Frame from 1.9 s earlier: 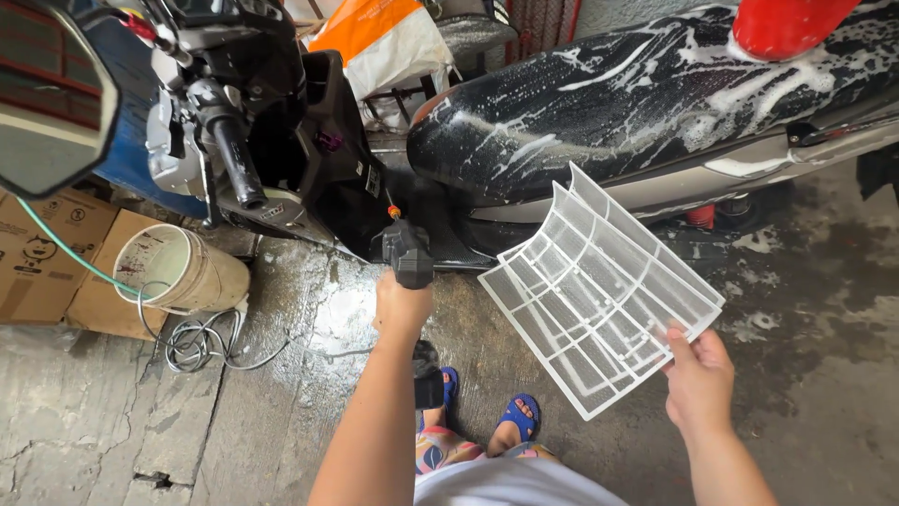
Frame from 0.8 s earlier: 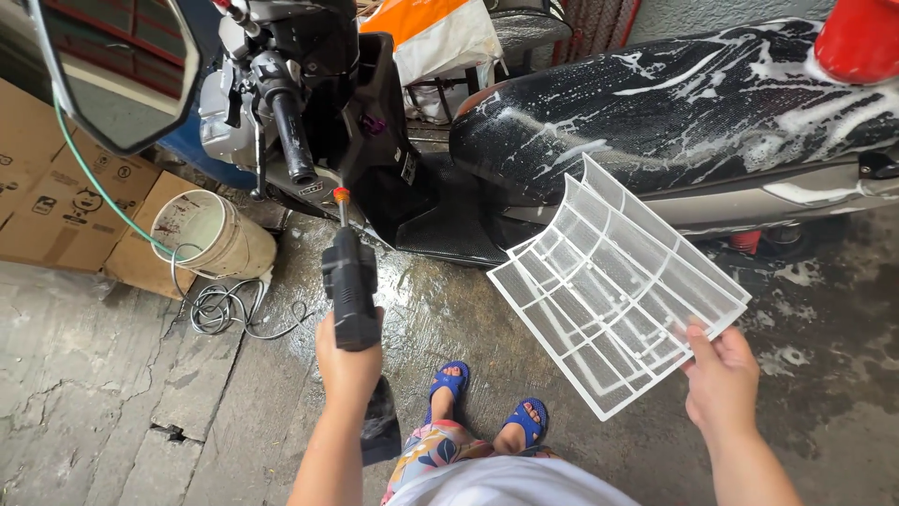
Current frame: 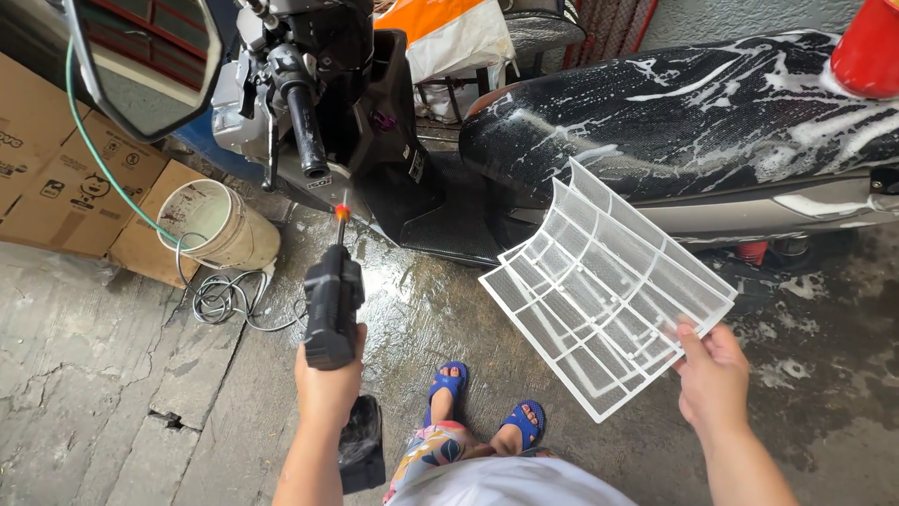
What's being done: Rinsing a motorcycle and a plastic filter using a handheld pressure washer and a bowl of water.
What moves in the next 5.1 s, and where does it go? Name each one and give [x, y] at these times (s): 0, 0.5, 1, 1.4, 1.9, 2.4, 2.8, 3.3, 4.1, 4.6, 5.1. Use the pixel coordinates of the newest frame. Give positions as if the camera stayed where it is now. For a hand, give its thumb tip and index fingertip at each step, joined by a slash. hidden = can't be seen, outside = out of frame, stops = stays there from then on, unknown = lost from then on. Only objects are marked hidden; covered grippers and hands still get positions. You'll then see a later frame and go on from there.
black cordless pressure washer gun: [333, 298] [317, 319] [288, 324] [271, 329] [217, 340] [196, 339] [176, 349] [160, 347] [179, 358] [145, 372] [115, 386]
white plastic mesh filters: [607, 291] [582, 286] [543, 279] [520, 283] [495, 283] [474, 291] [480, 294] [450, 297] [460, 296] [455, 294] [466, 299]
left hand: [361, 327]/[349, 336] [344, 341]/[339, 355] [312, 344]/[305, 355] [294, 349]/[291, 358] [251, 356]/[242, 365] [223, 356]/[220, 364] [201, 363]/[197, 356] [188, 364]/[189, 354] [202, 375]/[203, 380] [172, 399]/[180, 388] [144, 412]/[150, 397]
right hand: [683, 328]/[681, 330] [658, 318]/[656, 307] [617, 307]/[614, 303] [588, 304]/[588, 295] [562, 304]/[563, 296] [540, 316]/[542, 307] [540, 331]/[543, 322] [512, 329]/[516, 318] [520, 329]/[524, 319] [518, 323]/[522, 313] [532, 325]/[534, 313]

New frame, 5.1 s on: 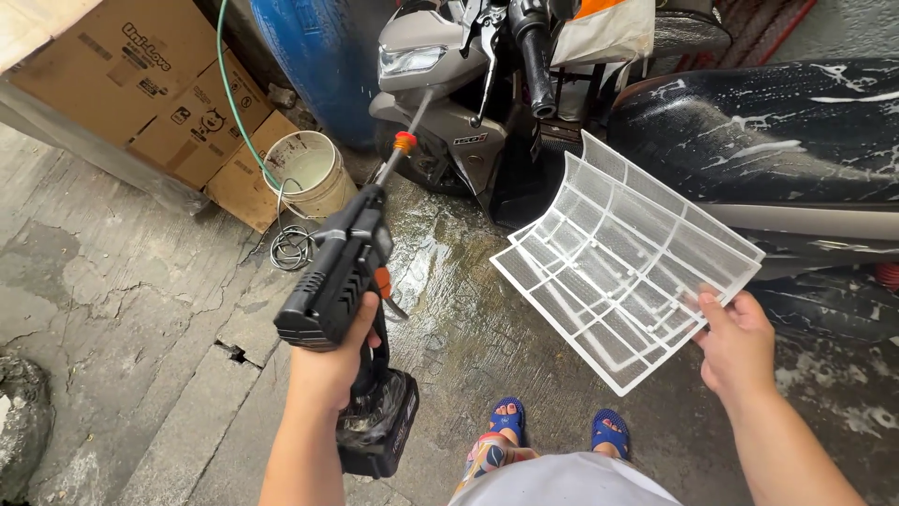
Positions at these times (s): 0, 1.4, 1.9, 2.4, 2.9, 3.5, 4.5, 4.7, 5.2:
black cordless pressure washer gun: [344, 267] [375, 255] [325, 177] [294, 153] [295, 199] [499, 220] [636, 278] [638, 266] [629, 259]
white plastic mesh filters: [624, 263] [645, 266] [650, 265] [642, 259] [630, 258] [679, 268] outside outside outside
left hand: [370, 294]/[363, 286] [401, 285]/[378, 266] [358, 213]/[333, 170] [321, 186]/[311, 166] [324, 229]/[301, 191] [504, 259]/[491, 250] [660, 318]/[636, 313] [668, 306]/[649, 297] [660, 291]/[636, 283]
right hand: [704, 295]/[704, 286] [726, 302]/[724, 295] [733, 299]/[730, 290] [723, 293]/[723, 281] [705, 295]/[705, 285] [746, 318]/[748, 313] outside outside outside

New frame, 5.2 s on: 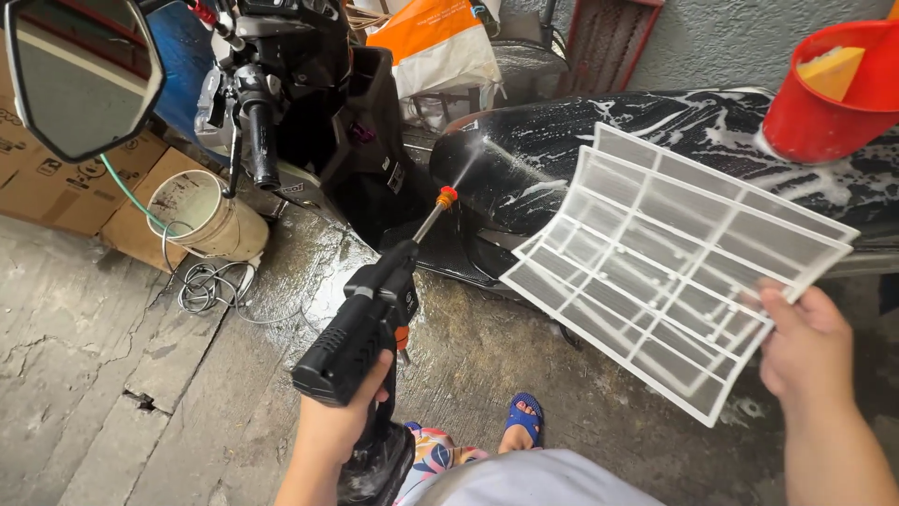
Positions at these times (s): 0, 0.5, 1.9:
black cordless pressure washer gun: [365, 320] [373, 318] [501, 295]
white plastic mesh filters: [674, 267] [674, 278] [765, 307]
left hand: [389, 353]/[381, 342] [396, 352]/[383, 336] [506, 344]/[501, 319]
right hand: [765, 295]/[766, 280] [768, 294]/[770, 279] [897, 345]/[889, 333]

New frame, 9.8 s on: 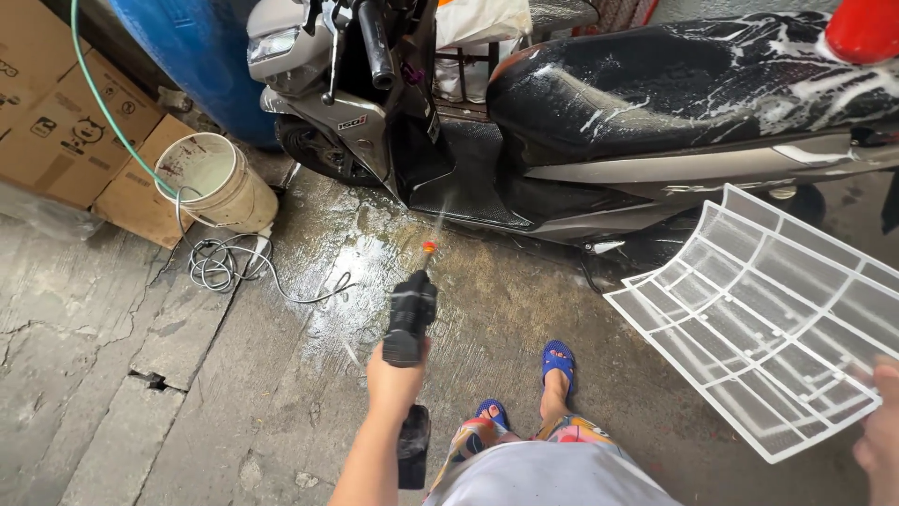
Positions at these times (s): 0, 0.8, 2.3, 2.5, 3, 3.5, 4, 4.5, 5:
black cordless pressure washer gun: [409, 315] [404, 289] [416, 307] [425, 290] [412, 278] [400, 278] [410, 268] [423, 267] [404, 285]
white plastic mesh filters: [761, 320] [701, 284] [572, 233] [561, 211] [520, 183] [487, 156] [481, 148] [483, 160] [480, 177]
left hand: [427, 339]/[413, 349] [423, 312]/[410, 317] [439, 322]/[432, 333] [448, 301]/[443, 318] [435, 286]/[428, 308] [414, 295]/[405, 300] [424, 285]/[416, 282] [434, 284]/[427, 285] [420, 299]/[412, 300]
right hand: [877, 361]/[866, 351] [797, 318]/[798, 311] [628, 229]/[624, 230] [612, 210]/[606, 210] [569, 186]/[567, 190] [524, 176]/[522, 173] [527, 169]/[520, 161] [521, 173]/[516, 165] [501, 187]/[504, 188]

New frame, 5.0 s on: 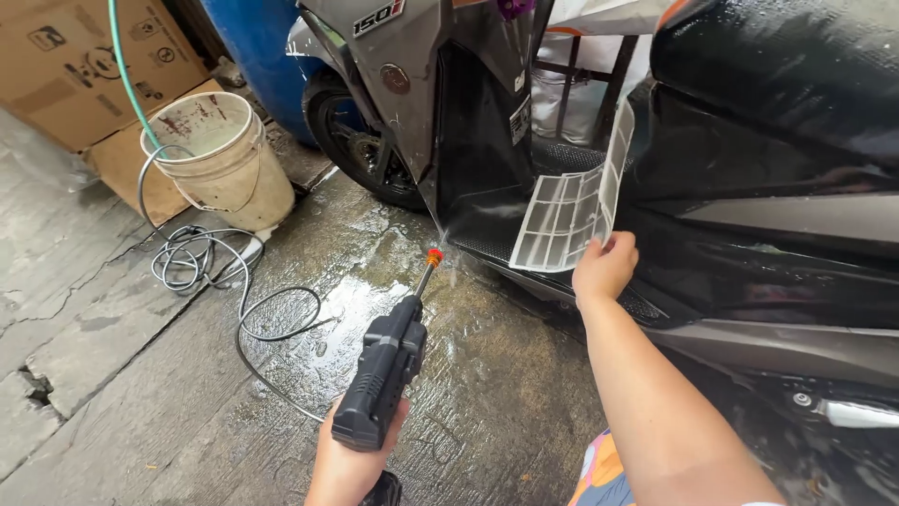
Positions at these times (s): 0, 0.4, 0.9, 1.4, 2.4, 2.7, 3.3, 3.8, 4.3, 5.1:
black cordless pressure washer gun: [385, 365] [400, 367] [427, 333] [449, 192] outside outside [158, 345] outside outside outside
left hand: [406, 404]/[392, 400] [419, 406]/[402, 392] [447, 380]/[429, 368] [517, 283]/[483, 303] [699, 78]/[655, 175] [747, 58]/[685, 156] [261, 453]/[249, 486] outside outside outside
right hand: [602, 240]/[607, 243] [566, 263]/[610, 252] [590, 309]/[625, 293] [700, 336]/[709, 305] outside/[896, 396] outside/[863, 295] [517, 394]/[478, 369] outside [183, 285]/[217, 275] [240, 168]/[264, 174]

